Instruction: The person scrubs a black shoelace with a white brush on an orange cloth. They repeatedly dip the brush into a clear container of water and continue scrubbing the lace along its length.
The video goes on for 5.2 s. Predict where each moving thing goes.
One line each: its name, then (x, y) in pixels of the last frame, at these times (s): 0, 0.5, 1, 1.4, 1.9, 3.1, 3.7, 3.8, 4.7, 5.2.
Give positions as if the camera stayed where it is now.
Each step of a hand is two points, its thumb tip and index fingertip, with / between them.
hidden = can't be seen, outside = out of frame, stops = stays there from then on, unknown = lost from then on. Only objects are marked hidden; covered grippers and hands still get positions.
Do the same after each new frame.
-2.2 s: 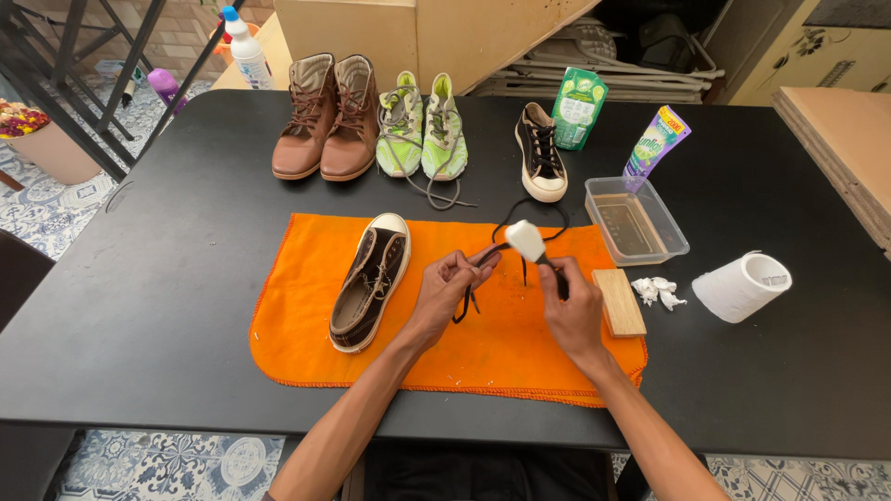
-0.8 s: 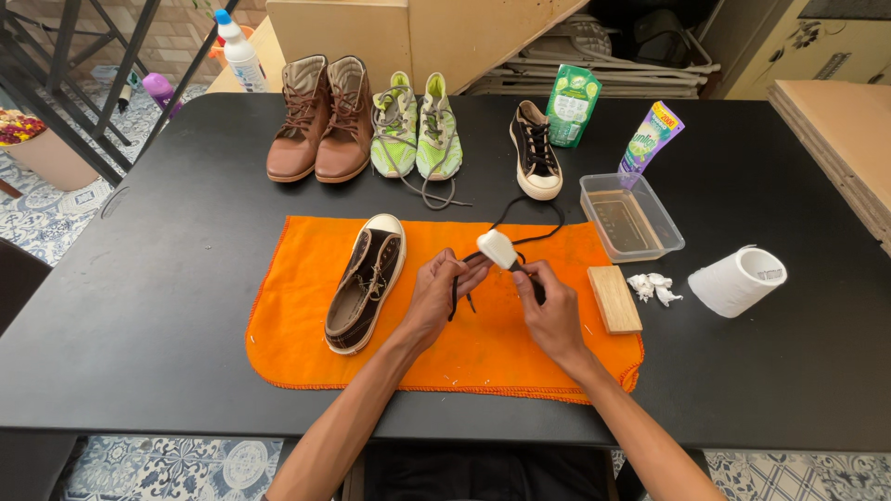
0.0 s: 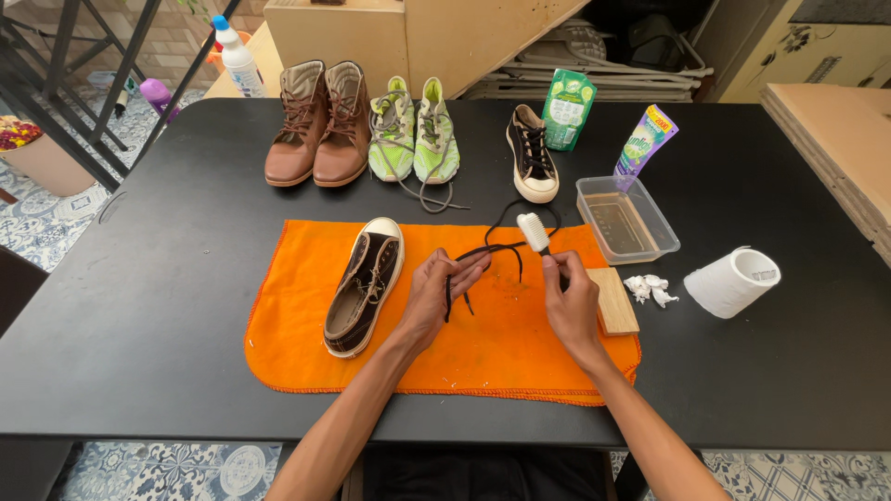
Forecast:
white shoe brush with black handle: (540, 245) (520, 261) (560, 237) (557, 237) (515, 263) (503, 268) (507, 264) (512, 259) (525, 251) (526, 251)
black shoelace: (494, 248) (489, 267) (500, 266) (500, 265) (484, 255) (486, 265) (483, 259) (488, 256) (486, 250) (490, 247)
left hand: (460, 262)/(452, 269) (490, 285)/(487, 289) (507, 301)/(501, 312) (507, 302)/(501, 312) (478, 269)/(470, 284) (481, 273)/(474, 285) (474, 269)/(466, 284) (479, 269)/(471, 283) (471, 268)/(463, 280) (472, 268)/(464, 281)
right hand: (549, 260)/(545, 272) (514, 279)/(512, 274) (551, 259)/(545, 266) (552, 257)/(544, 264) (528, 274)/(522, 260) (515, 278)/(510, 267) (516, 277)/(513, 263) (522, 273)/(518, 260) (533, 263)/(533, 251) (535, 264)/(531, 254)

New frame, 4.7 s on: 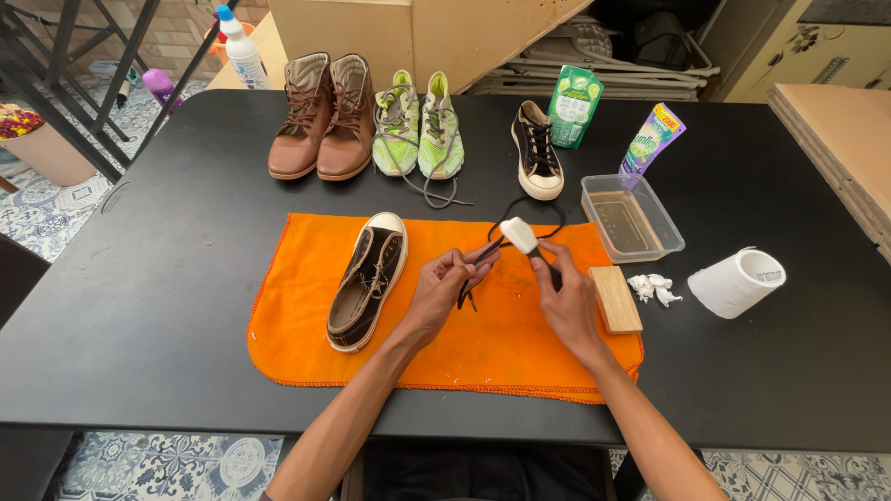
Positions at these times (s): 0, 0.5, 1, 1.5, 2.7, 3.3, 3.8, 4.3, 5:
white shoe brush with black handle: (530, 248) (531, 248) (538, 244) (520, 253) (515, 261) (527, 250) (544, 244) (522, 258) (538, 246)
right hand: (538, 261)/(538, 249) (541, 261)/(536, 252) (550, 257)/(542, 250) (530, 265)/(526, 254) (522, 274)/(520, 259) (536, 265)/(535, 251) (554, 261)/(550, 247) (531, 272)/(529, 257) (547, 265)/(546, 250)

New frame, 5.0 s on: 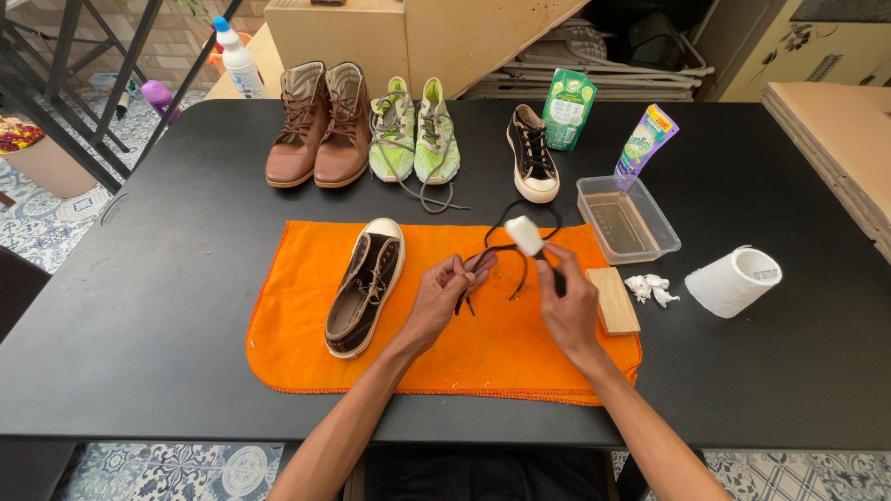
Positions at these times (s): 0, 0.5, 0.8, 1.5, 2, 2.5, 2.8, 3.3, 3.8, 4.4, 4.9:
white shoe brush with black handle: (535, 248) (514, 270) (514, 267) (583, 229) (596, 226) (571, 237) (570, 239) (629, 219) (625, 225) (604, 221) (556, 254)
black shoelace: (493, 249) (493, 273) (499, 276) (515, 266) (481, 299) (500, 335) (506, 333) (497, 308) (496, 309) (490, 306) (488, 304)
left hand: (479, 272)/(466, 285) (499, 292)/(492, 300) (503, 293)/(500, 301) (501, 303)/(503, 309) (440, 325)/(434, 350) (528, 298)/(533, 289) (525, 307)/(531, 302) (508, 284)/(511, 282) (507, 286)/(510, 284) (500, 281)/(504, 278) (498, 279)/(501, 275)
right hand: (544, 266)/(543, 251) (503, 284)/(501, 277) (512, 281)/(509, 284) (567, 252)/(569, 252) (572, 245)/(574, 248) (550, 257)/(552, 261) (550, 258)/(548, 261) (638, 229)/(643, 234) (632, 232)/(639, 236) (610, 233)/(612, 231) (566, 264)/(570, 262)

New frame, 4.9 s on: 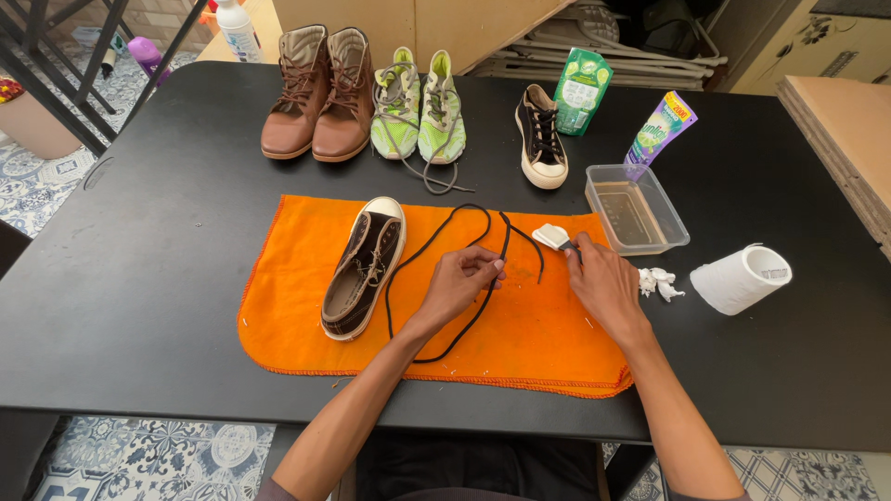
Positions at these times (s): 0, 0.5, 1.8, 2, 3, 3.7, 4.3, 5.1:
white shoe brush with black handle: (561, 242) (559, 242) (534, 247) (544, 238) (534, 244) (530, 254) (531, 243) (531, 243)
black shoelace: (489, 291) (490, 291) (478, 294) (479, 296) (473, 299) stops
left hand: (501, 265)/(504, 262) (500, 266)/(503, 260) (495, 268)/(503, 241) (493, 271)/(505, 244) (489, 280)/(506, 249) (487, 274)/(508, 243) (485, 269)/(504, 246) (486, 267)/(502, 241)
right hand: (571, 253)/(574, 251) (568, 254)/(572, 252) (547, 258)/(539, 254) (554, 252)/(549, 245) (546, 256)/(538, 254) (544, 265)/(536, 258) (544, 257)/(537, 250) (543, 255)/(535, 250)

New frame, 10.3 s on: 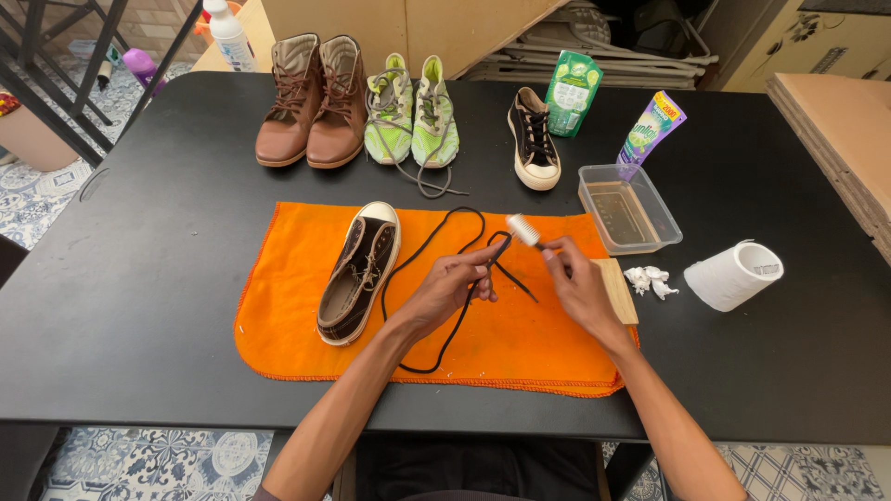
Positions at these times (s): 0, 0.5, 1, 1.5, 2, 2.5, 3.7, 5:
white shoe brush with black handle: (533, 239) (534, 238) (536, 241) (526, 254) (514, 254) (529, 240) (577, 198) (519, 258)
black shoelace: (468, 298) (469, 296) (468, 295) (468, 293) (465, 292) (466, 292) (504, 297) (474, 284)
left hand: (484, 272)/(501, 245) (484, 267)/(499, 247) (484, 266)/(496, 246) (483, 261)/(492, 245) (482, 260)/(491, 245) (483, 260)/(492, 245) (514, 293)/(521, 283) (489, 274)/(486, 279)
right hand: (549, 255)/(544, 253) (546, 255)/(544, 244) (550, 256)/(542, 251) (538, 267)/(532, 260) (527, 266)/(524, 258) (539, 258)/(537, 250) (555, 219)/(552, 220) (532, 270)/(527, 270)

